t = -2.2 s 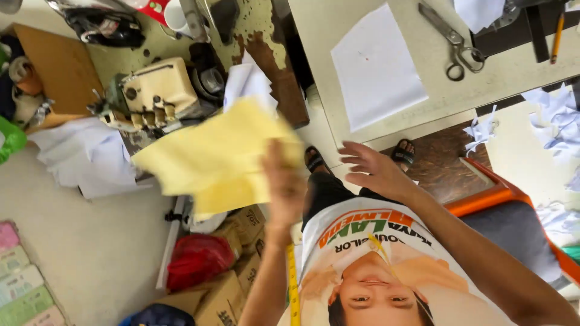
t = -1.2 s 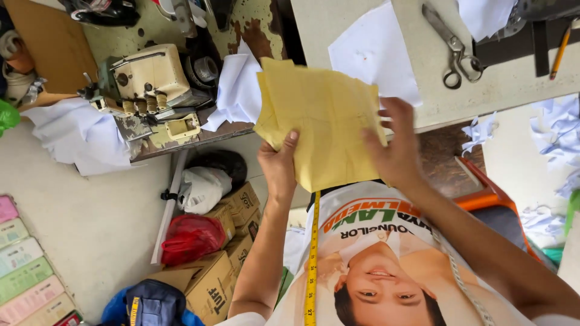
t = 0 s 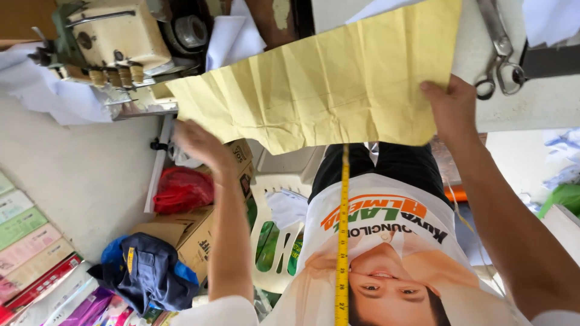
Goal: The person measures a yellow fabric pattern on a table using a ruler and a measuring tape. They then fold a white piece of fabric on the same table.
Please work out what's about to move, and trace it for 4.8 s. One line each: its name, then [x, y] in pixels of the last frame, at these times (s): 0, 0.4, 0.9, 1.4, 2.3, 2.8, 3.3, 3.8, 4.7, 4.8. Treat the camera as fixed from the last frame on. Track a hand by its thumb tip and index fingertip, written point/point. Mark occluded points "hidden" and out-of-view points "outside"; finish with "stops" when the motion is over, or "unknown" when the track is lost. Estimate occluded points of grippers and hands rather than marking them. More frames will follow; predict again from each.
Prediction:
yellow paper pattern: [322, 86] [264, 116] [247, 238] [262, 133] [298, 61] [286, 73] [263, 97] [323, 85] [332, 85] [332, 84]
small flat white fabric piece: [381, 7] [381, 7] [381, 7] [381, 7] [381, 7] [381, 7] [352, 13] [450, 6] [455, 18] [459, 20]
left hand: [199, 124]/[194, 128] [302, 142]/[305, 124] [134, 243]/[134, 260] [123, 213]/[82, 214] [385, 38]/outside [340, 59]/[335, 60] [304, 76]/[300, 46] [400, 63]/[395, 28] [418, 88]/[417, 50] [422, 91]/[420, 49]
right hand: [420, 85]/[423, 85] [329, 190]/[328, 161] [377, 227]/[368, 216] [493, 92]/[472, 76] [418, 120]/[402, 116] [421, 114]/[427, 96] [386, 98]/[395, 79] [451, 102]/[453, 116] [440, 93]/[455, 104] [441, 99]/[450, 104]

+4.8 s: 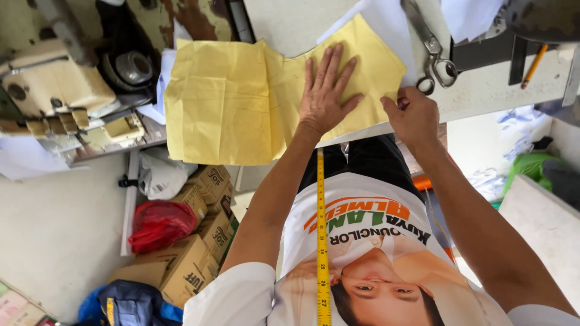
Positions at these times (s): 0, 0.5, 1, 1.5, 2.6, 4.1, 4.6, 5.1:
small flat white fabric piece: [385, 25] [442, 40] [428, 82] [423, 83] [380, 56] [400, 39] stops
left hand: [364, 94]/[355, 56] [364, 96]/[356, 60] [362, 99]/[371, 62] [366, 104]/[377, 61] [356, 99]/[371, 50] [362, 103]/[374, 47] stops
right hand: [384, 100]/[393, 102] [393, 107]/[398, 119] stops

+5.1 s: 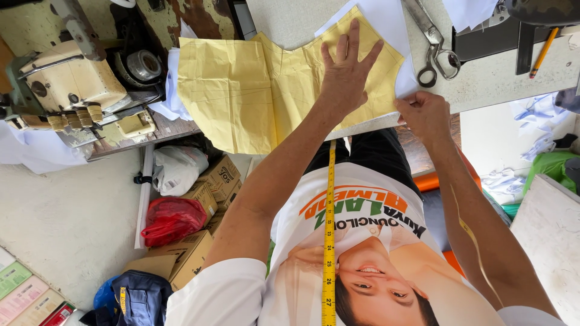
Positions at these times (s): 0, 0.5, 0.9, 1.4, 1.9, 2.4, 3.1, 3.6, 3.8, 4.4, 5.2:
small flat white fabric piece: [384, 20] [383, 21] [384, 23] [385, 24] [385, 23] [391, 25] [389, 22] [388, 23] [389, 23] [396, 38] [402, 70]
left hand: [364, 95]/[380, 41] [363, 95]/[380, 41] [363, 95]/[381, 40] [360, 93]/[383, 42] [366, 90]/[368, 44] [339, 96]/[323, 62] [333, 89]/[316, 56] [325, 91]/[307, 62] stops
right hand: [397, 102]/[399, 111] [396, 102]/[399, 109] [396, 102]/[398, 110] [392, 104]/[397, 111] [391, 103]/[396, 109] [394, 101]/[397, 106] [387, 95]/[392, 101] stops

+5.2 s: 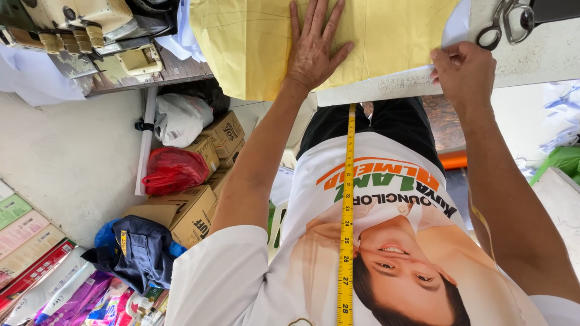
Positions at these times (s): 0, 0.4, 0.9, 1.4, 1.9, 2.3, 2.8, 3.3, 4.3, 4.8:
yellow paper pattern: [313, 36] [314, 24] [316, 20] [318, 21] [321, 21] [322, 20] [326, 20] [322, 18] stops
small flat white fabric piece: [459, 23] outside outside outside outside outside outside outside outside outside
left hand: [354, 41]/[341, 1] [355, 39]/outside [408, 14]/outside [439, 4]/outside [444, 9]/outside [447, 8]/outside stops

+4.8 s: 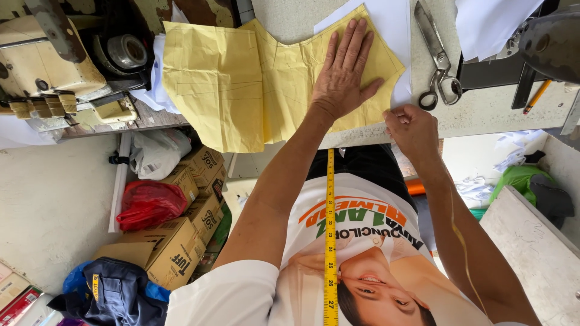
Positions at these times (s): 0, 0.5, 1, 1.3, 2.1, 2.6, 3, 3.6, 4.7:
yellow paper pattern: [281, 83] [280, 84] [281, 85] [281, 85] [281, 85] [281, 85] [283, 86] [284, 85] [293, 90]
small flat white fabric piece: [390, 23] [388, 24] [389, 26] [390, 27] [393, 35] [393, 31] [391, 26] [384, 32] [384, 32]
left hand: [386, 77]/[371, 31] [387, 80]/[370, 32] [387, 81]/[370, 32] [389, 85]/[371, 33] [391, 97]/[370, 34] [391, 96]/[370, 33] [391, 96]/[371, 32] [390, 96]/[371, 32] [275, 150]/[287, 143]
right hand: [385, 114]/[386, 122] [385, 112]/[386, 121] [385, 114]/[386, 122] [390, 119]/[392, 122] [395, 117]/[392, 138] [395, 117]/[392, 134] [396, 118]/[394, 127] [381, 117]/[382, 124] [315, 137]/[323, 106]

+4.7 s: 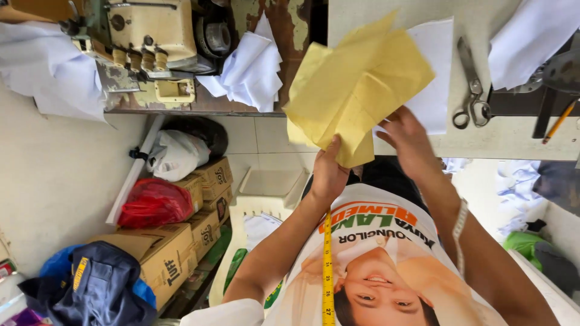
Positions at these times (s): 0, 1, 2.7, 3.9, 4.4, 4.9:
yellow paper pattern: [355, 91] [339, 162] outside stops
large white fabric piece: [50, 71] [50, 71] [1, 74] outside outside [517, 217]
left hand: [335, 133]/[344, 132] [320, 206]/[322, 186] outside [441, 124]/[473, 109] [578, 103]/[577, 94] [554, 82]/[556, 91]
right hand: [386, 113]/[388, 98] [343, 197]/[341, 190] unknown

